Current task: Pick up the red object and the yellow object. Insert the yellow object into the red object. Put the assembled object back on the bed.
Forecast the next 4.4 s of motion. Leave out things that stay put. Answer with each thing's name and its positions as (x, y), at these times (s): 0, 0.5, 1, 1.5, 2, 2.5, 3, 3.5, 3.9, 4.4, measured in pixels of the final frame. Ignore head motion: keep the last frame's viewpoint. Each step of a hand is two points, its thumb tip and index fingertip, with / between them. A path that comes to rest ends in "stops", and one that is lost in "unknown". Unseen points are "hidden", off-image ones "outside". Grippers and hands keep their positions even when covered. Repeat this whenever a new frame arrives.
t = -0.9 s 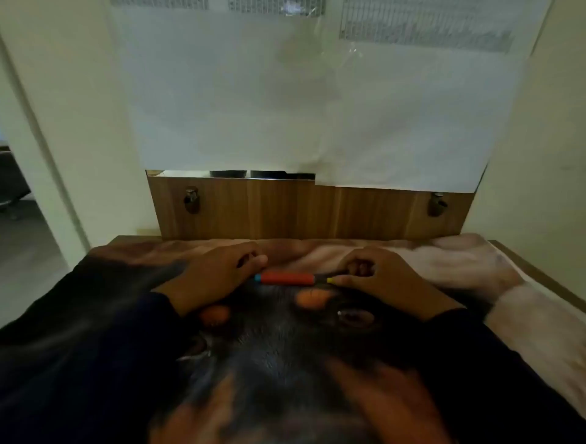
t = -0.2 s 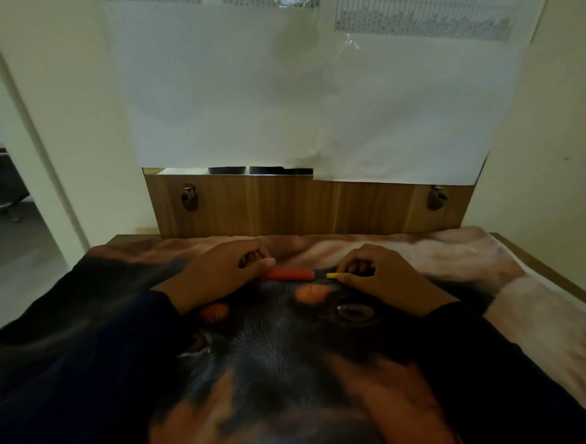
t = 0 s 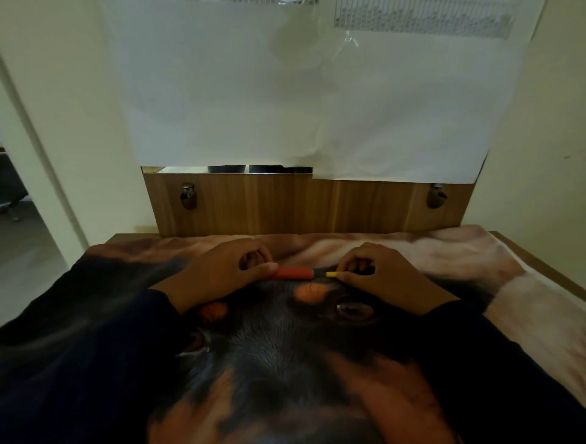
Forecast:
red tube with blue ends: (287, 273) (290, 253) (279, 253) (281, 251) (281, 247) (282, 248) (282, 250) (290, 256) (296, 260) (302, 274)
small yellow peg: (333, 274) (335, 263) (333, 259) (330, 256) (323, 260) (322, 262) (323, 264) (323, 267) (331, 264) (335, 274)
left hand: (277, 265)/(272, 264) (279, 253)/(278, 256) (265, 228)/(284, 245) (257, 229)/(270, 239) (254, 229)/(264, 233) (255, 231)/(264, 236) (255, 231)/(266, 236) (261, 234)/(272, 239) (285, 259)/(288, 255) (288, 277)/(288, 264)
right hand: (338, 275)/(340, 271) (337, 263)/(341, 263) (337, 258)/(337, 261) (336, 256)/(335, 257) (329, 260)/(329, 265) (326, 263)/(327, 265) (321, 273)/(325, 262) (320, 270)/(324, 267) (328, 268)/(331, 266) (332, 278)/(335, 271)

